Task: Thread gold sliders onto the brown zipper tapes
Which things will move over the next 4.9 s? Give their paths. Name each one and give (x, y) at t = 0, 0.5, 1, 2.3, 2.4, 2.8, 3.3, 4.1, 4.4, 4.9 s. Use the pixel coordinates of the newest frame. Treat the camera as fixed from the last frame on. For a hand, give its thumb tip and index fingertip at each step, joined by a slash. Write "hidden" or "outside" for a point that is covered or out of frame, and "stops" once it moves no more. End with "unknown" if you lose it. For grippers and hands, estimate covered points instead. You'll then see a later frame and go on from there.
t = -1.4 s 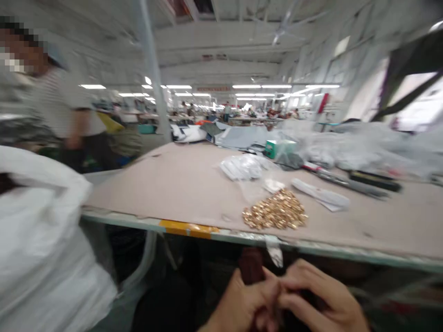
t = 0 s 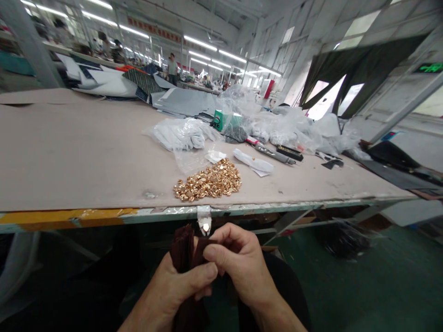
bundle of brown zipper tapes: (183, 256) (175, 249) (178, 247) (176, 235) (176, 234) (177, 233) (178, 231) (167, 236) (162, 234) (175, 241)
brown zipper tape: (201, 253) (200, 276) (204, 269) (202, 262) (203, 261) (204, 257) (206, 246) (210, 277) (212, 278) (214, 279)
left hand: (219, 263)/(210, 269) (209, 240)/(201, 251) (208, 240)/(202, 252) (206, 232)/(196, 252) (206, 232)/(196, 251) (205, 227)/(198, 247) (203, 220)/(197, 243) (194, 228)/(190, 245) (187, 224)/(190, 240) (203, 232)/(203, 242)
right hand: (202, 249)/(210, 253) (207, 250)/(207, 255) (208, 249)/(211, 251) (208, 230)/(219, 239) (207, 229)/(219, 239) (208, 219)/(214, 232) (208, 195)/(210, 204) (187, 205)/(187, 201) (194, 207)/(192, 212) (207, 241)/(198, 240)

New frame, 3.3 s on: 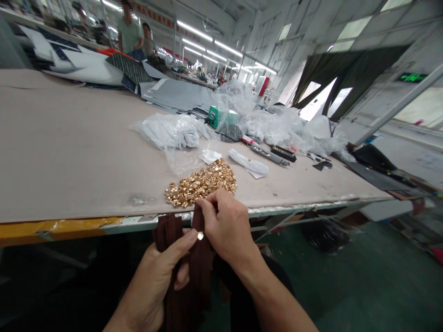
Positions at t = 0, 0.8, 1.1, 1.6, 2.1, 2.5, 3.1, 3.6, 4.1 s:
bundle of brown zipper tapes: (170, 242) (157, 248) (151, 246) (167, 253) (173, 256) (179, 269) (173, 261) (169, 255) (166, 247)
brown zipper tape: (201, 258) (204, 291) (206, 293) (210, 297) (218, 288) (220, 264) (219, 262) (218, 261) (226, 295)
brown zipper tape: hidden hidden hidden hidden hidden hidden hidden (195, 298) (200, 290)
gold zipper slider: (200, 235) hidden hidden hidden hidden hidden hidden hidden (228, 301)
gold zipper slider: hidden hidden hidden (196, 245) (196, 236) stops
left hand: (198, 229)/(191, 254) (188, 239)/(183, 257) (180, 234)/(184, 251) (198, 243)/(197, 251) (203, 257)/(199, 259) (217, 287)/(207, 296) unknown
right hand: (203, 201)/(205, 211) (180, 212)/(180, 207) (187, 215)/(186, 219) (202, 253)/(192, 252) (203, 237)/(197, 232) (191, 266)/(203, 265) unknown

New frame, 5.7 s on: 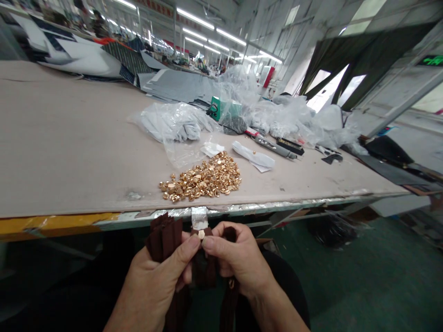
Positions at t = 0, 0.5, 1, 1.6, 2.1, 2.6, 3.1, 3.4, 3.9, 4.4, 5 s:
bundle of brown zipper tapes: (165, 242) (162, 242) (162, 242) (162, 241) (168, 241) (169, 238) (162, 249) (152, 246) (158, 247) (166, 254) (171, 266)
brown zipper tape: (204, 267) (204, 277) (204, 279) (205, 278) (203, 264) (204, 268) hidden hidden hidden hidden hidden
bunch of brown zippers with gold sliders: hidden hidden hidden hidden hidden hidden (214, 275) (206, 287) (225, 249) (221, 243) (230, 259)
left hand: (198, 236)/(189, 258) (195, 237)/(188, 261) (196, 237)/(190, 259) (200, 237)/(193, 258) (200, 231)/(198, 260) (201, 224)/(187, 252) (195, 241)/(191, 265) (184, 236)/(179, 263) (189, 241)/(190, 256) (198, 252)/(190, 268) (211, 272)/(200, 276)
right hand: (199, 242)/(215, 247) (203, 244)/(217, 248) (203, 243)/(217, 249) (202, 243)/(216, 250) (203, 227)/(211, 237) (201, 188)/(204, 195) (172, 210)/(185, 208) (172, 201)/(178, 204) (199, 240)/(196, 239) (193, 237)/(194, 242) (192, 270)/(208, 272)

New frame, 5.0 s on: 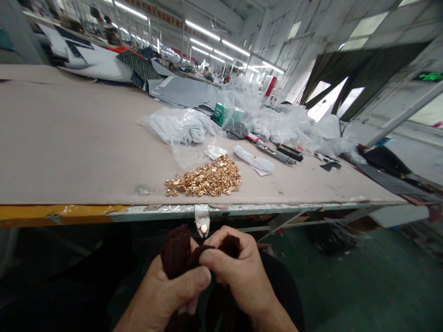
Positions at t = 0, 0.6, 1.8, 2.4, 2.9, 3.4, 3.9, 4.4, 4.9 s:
bundle of brown zipper tapes: (176, 255) (168, 243) (169, 231) (169, 229) (168, 228) (164, 229) (168, 229) (169, 230) (182, 237)
brown zipper tape: (197, 258) (194, 269) (203, 273) (202, 270) (202, 264) (201, 267) (202, 265) (206, 261) (210, 260)
bunch of brown zippers with gold sliders: (230, 251) hidden (227, 274) (226, 274) (224, 273) (225, 276) (224, 271) (221, 269) (217, 261)
left hand: (213, 260)/(201, 267) (198, 237)/(195, 257) (208, 232)/(193, 249) (207, 232)/(195, 246) (207, 229)/(196, 241) (204, 234)/(191, 243) (206, 228)/(197, 241) (197, 222)/(194, 245) (217, 236)/(204, 252)
right hand: (196, 258)/(210, 262) (202, 268)/(195, 270) (207, 232)/(217, 243) (207, 231)/(216, 241) (207, 228)/(213, 240) (208, 233)/(214, 244) (205, 228)/(214, 238) (205, 216)/(210, 229) (203, 198)/(208, 212)

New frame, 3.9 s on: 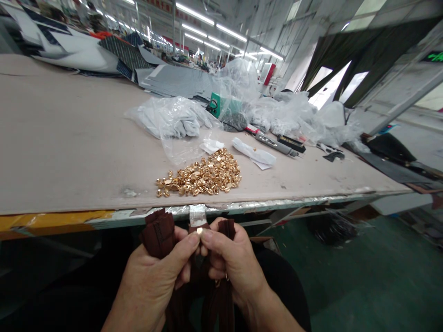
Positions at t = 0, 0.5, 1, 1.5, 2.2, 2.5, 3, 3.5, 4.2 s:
bundle of brown zipper tapes: (159, 236) (160, 236) (175, 244) (164, 245) (160, 248) (159, 264) (166, 260) (163, 259) (155, 247)
brown zipper tape: (199, 275) (203, 269) (207, 271) hidden hidden hidden hidden hidden hidden
brown zipper tape: hidden hidden hidden hidden hidden hidden hidden (189, 289) (199, 291)
bunch of brown zippers with gold sliders: (224, 281) (220, 280) (216, 269) (212, 260) (226, 275) (219, 273) (221, 274) (230, 284) (229, 293)
gold zipper slider: hidden hidden hidden hidden (197, 249) (196, 235) (199, 232) stops
left hand: (203, 232)/(193, 247) (192, 226)/(190, 251) (215, 241)/(200, 259) (196, 240)/(190, 259) (194, 249)/(191, 259) (174, 235)/(189, 262) (184, 243)/(196, 264) (192, 251)/(187, 262) (191, 244)/(188, 265)
right hand: (201, 233)/(212, 243) (200, 218)/(206, 233) (197, 200)/(203, 215) (187, 195)/(196, 199) (201, 244)/(197, 246) (199, 235)/(193, 239) (174, 294)/(177, 266) (197, 261)/(200, 262) (210, 242)/(208, 258)

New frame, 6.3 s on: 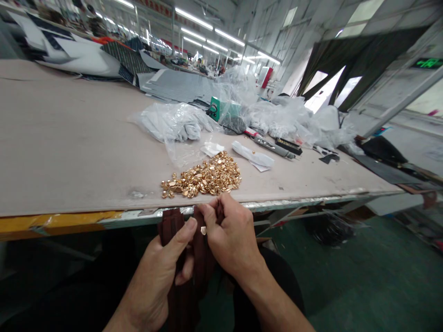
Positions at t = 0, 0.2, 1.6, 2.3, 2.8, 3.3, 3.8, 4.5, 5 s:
bundle of brown zipper tapes: (171, 232) (176, 232) (175, 246) (176, 242) (176, 244) (184, 257) (180, 262) (169, 248) (164, 245)
brown zipper tape: hidden hidden hidden hidden hidden hidden (199, 260) (198, 277) (206, 287)
bunch of brown zippers with gold sliders: (220, 217) hidden (221, 268) (223, 282) (227, 261) (226, 270) (229, 276) (236, 276) (231, 290)
gold zipper slider: hidden hidden hidden (198, 241) (196, 237) (203, 231) stops
left hand: (197, 220)/(191, 255) (207, 222)/(199, 241) (199, 242)/(199, 274) (202, 243)/(199, 264) (201, 241)/(198, 265) (215, 270)/(205, 269) (223, 278)/(218, 258) (200, 240)/(196, 260) (200, 244)/(195, 264)
right hand: (204, 206)/(208, 218) (203, 191)/(207, 199) (200, 264)/(191, 265) (211, 260)/(191, 250) (206, 243)/(191, 245) (188, 279)/(187, 256) (195, 268)/(206, 251) (211, 265)/(206, 272) (218, 233)/(220, 250)

